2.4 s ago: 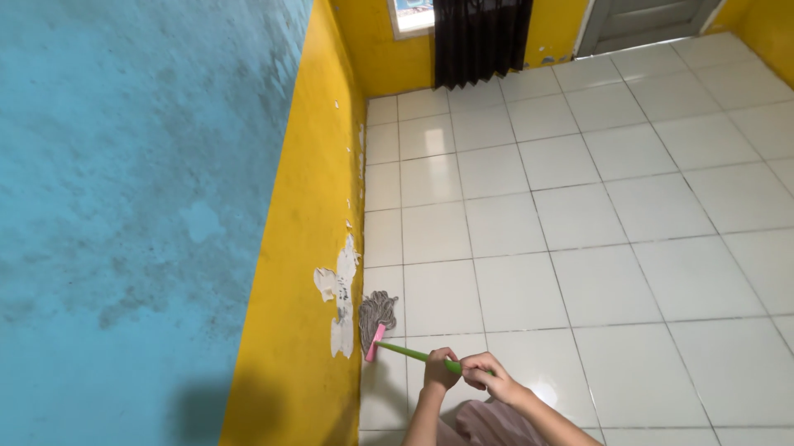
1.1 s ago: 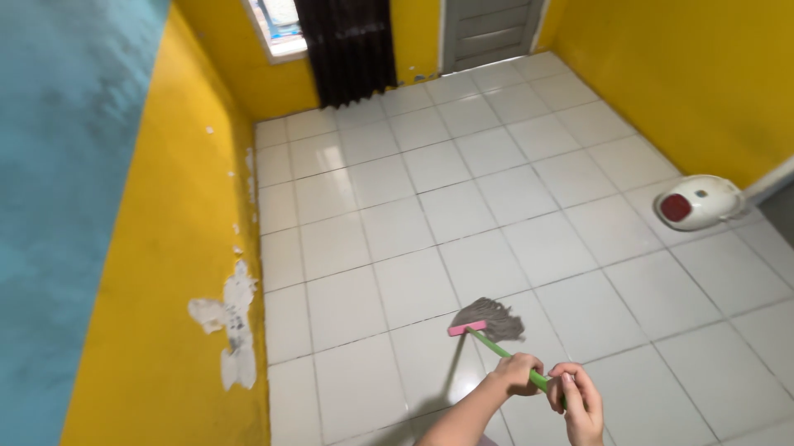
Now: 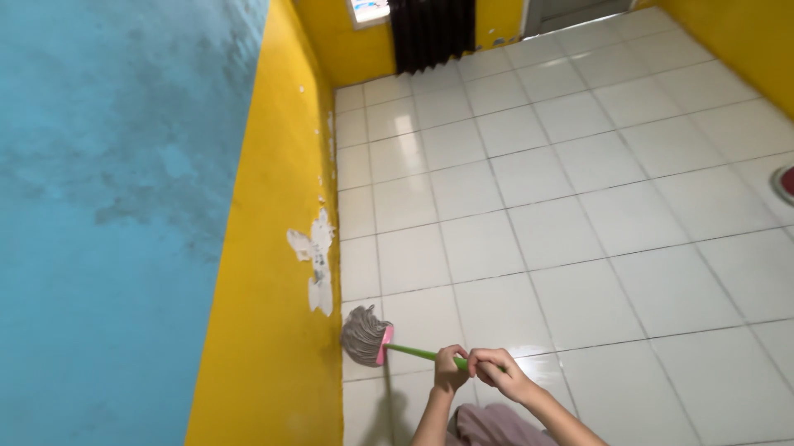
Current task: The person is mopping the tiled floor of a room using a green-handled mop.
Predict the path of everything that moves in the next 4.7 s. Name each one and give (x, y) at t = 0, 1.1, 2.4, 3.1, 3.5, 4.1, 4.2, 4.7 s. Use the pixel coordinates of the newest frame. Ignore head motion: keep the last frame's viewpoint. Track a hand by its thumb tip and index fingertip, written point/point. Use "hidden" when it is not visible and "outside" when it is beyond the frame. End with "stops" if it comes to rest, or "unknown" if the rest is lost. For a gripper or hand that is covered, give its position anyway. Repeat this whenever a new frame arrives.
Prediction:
green-handled string mop: (404, 349) (672, 412) outside outside outside outside outside outside
left hand: (473, 357)/(463, 360) outside outside outside outside outside outside outside
right hand: (481, 365)/(477, 377) outside outside outside outside outside outside outside

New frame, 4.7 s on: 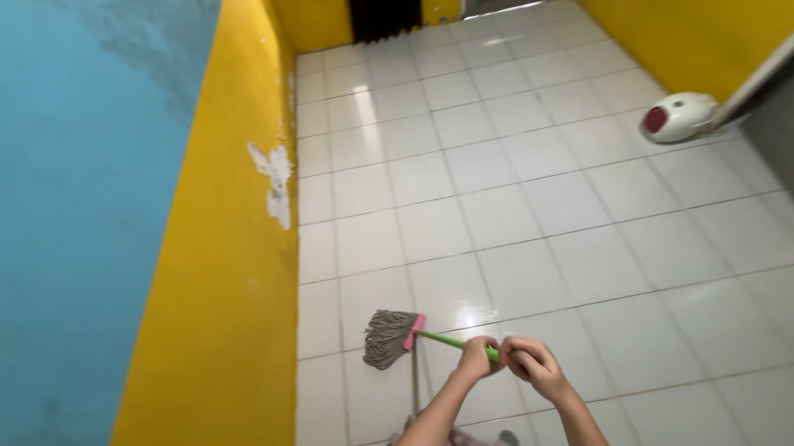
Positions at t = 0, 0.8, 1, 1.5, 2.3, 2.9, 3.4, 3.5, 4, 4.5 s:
green-handled string mop: (434, 337) (589, 377) (547, 386) outside outside outside outside outside outside outside
left hand: (506, 359)/(496, 355) (666, 429)/(655, 419) (620, 426)/(611, 416) outside outside outside outside outside outside outside
right hand: (516, 357)/(509, 367) (686, 419)/(674, 415) (656, 417)/(643, 415) outside outside outside outside outside outside outside

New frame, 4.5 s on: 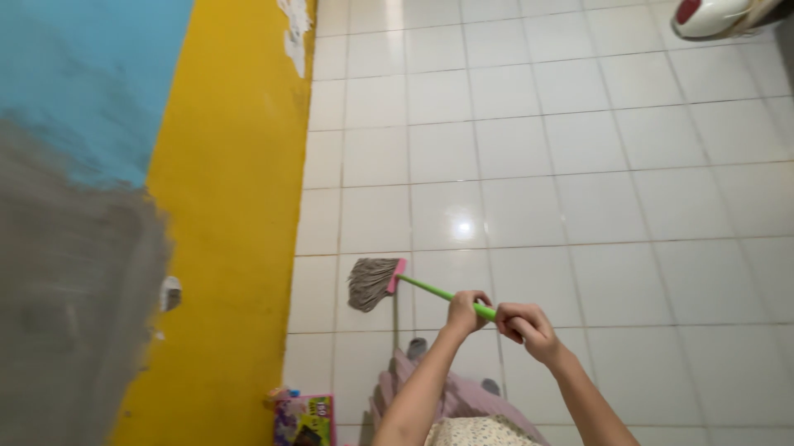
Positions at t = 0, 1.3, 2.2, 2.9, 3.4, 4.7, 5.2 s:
green-handled string mop: (419, 284) (349, 381) (407, 422) outside outside outside outside
left hand: (490, 309)/(489, 306) (425, 393)/(417, 392) (498, 431)/(492, 429) outside outside outside outside
right hand: (514, 323)/(509, 332) (434, 433)/(431, 442) outside outside outside outside outside

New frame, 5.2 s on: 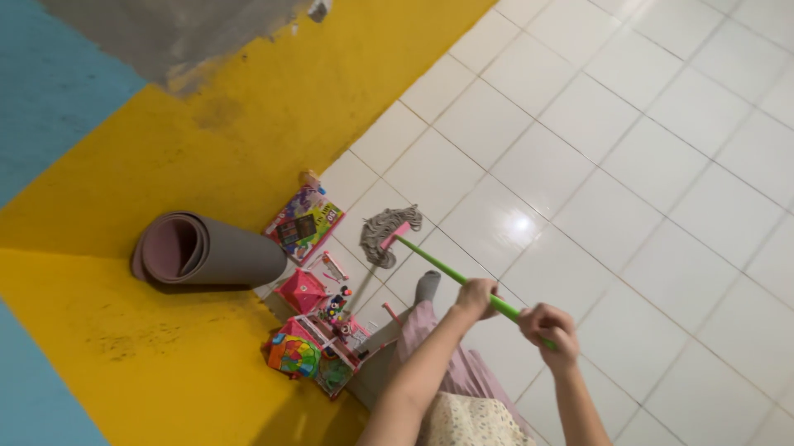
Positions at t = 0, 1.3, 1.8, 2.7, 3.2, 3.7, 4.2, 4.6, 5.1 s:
green-handled string mop: (429, 258) (479, 205) (452, 124) (692, 229) (632, 164) (527, 88) (548, 57) (655, 84) (719, 106)
left hand: (501, 300)/(493, 299) (531, 255)/(527, 253) (484, 177)/(485, 176) (659, 292)/(664, 293) (640, 241)/(636, 238) (540, 152)/(540, 148) (560, 120)/(559, 118) (666, 145)/(666, 143) (699, 157)/(704, 161)
right hand: (543, 335)/(538, 334) (582, 268)/(581, 268) (518, 164)/(514, 165) (695, 258)/(687, 254) (712, 219)/(707, 217) (577, 134)/(573, 134) (598, 97)/(591, 99) (714, 101)/(708, 102) (740, 110)/(735, 107)

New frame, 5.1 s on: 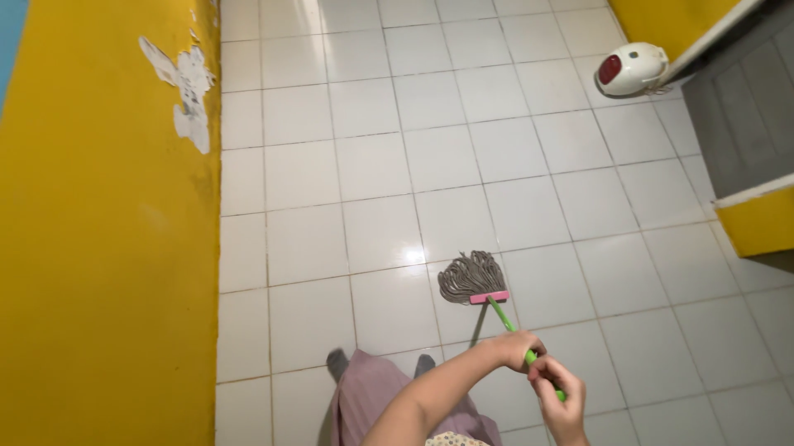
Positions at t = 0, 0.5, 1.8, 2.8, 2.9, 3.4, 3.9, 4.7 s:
green-handled string mop: (500, 313) (350, 293) (381, 188) (309, 141) (278, 140) (193, 121) (269, 60) (398, 21)
left hand: (535, 376)/(538, 362) (401, 339)/(404, 331) (438, 226)/(437, 222) (370, 170)/(365, 171) (341, 161)/(336, 165) (257, 150)/(254, 152) (330, 90)/(327, 92) (432, 61)/(431, 62)
right hand: (541, 377)/(534, 378) (401, 346)/(395, 348) (446, 215)/(444, 221) (372, 142)/(368, 141) (341, 140)/(337, 138) (248, 131)/(248, 134) (320, 56)/(321, 63) (421, 14)/(416, 15)

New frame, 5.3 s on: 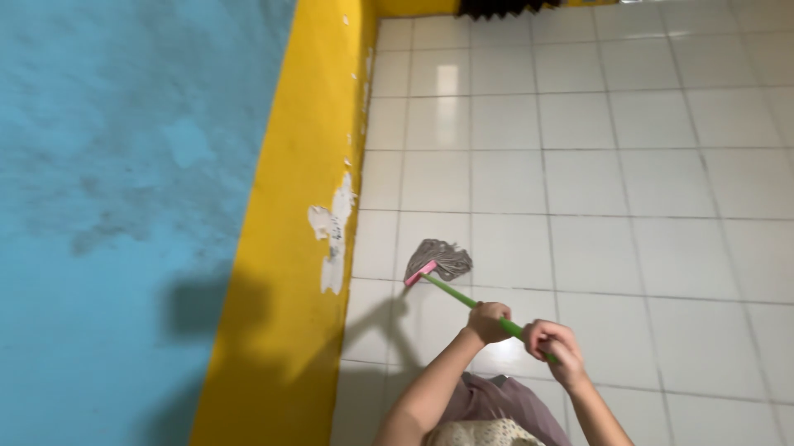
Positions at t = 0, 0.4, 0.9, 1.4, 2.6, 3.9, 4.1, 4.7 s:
green-handled string mop: (452, 291) (387, 268) (462, 215) (646, 201) (445, 122) (682, 184) (699, 198) (561, 182)
left hand: (514, 329)/(505, 330) (439, 301)/(435, 299) (519, 253)/(515, 253) (686, 263)/(688, 260) (485, 148)/(482, 150) (702, 234)/(706, 229) (707, 249)/(701, 247) (600, 217)/(592, 217)
right hand: (548, 346)/(540, 347) (453, 313)/(447, 319) (543, 254)/(539, 261) (728, 243)/(716, 244) (501, 122)/(497, 122) (723, 228)/(713, 229) (727, 235)/(719, 233) (616, 209)/(614, 210)

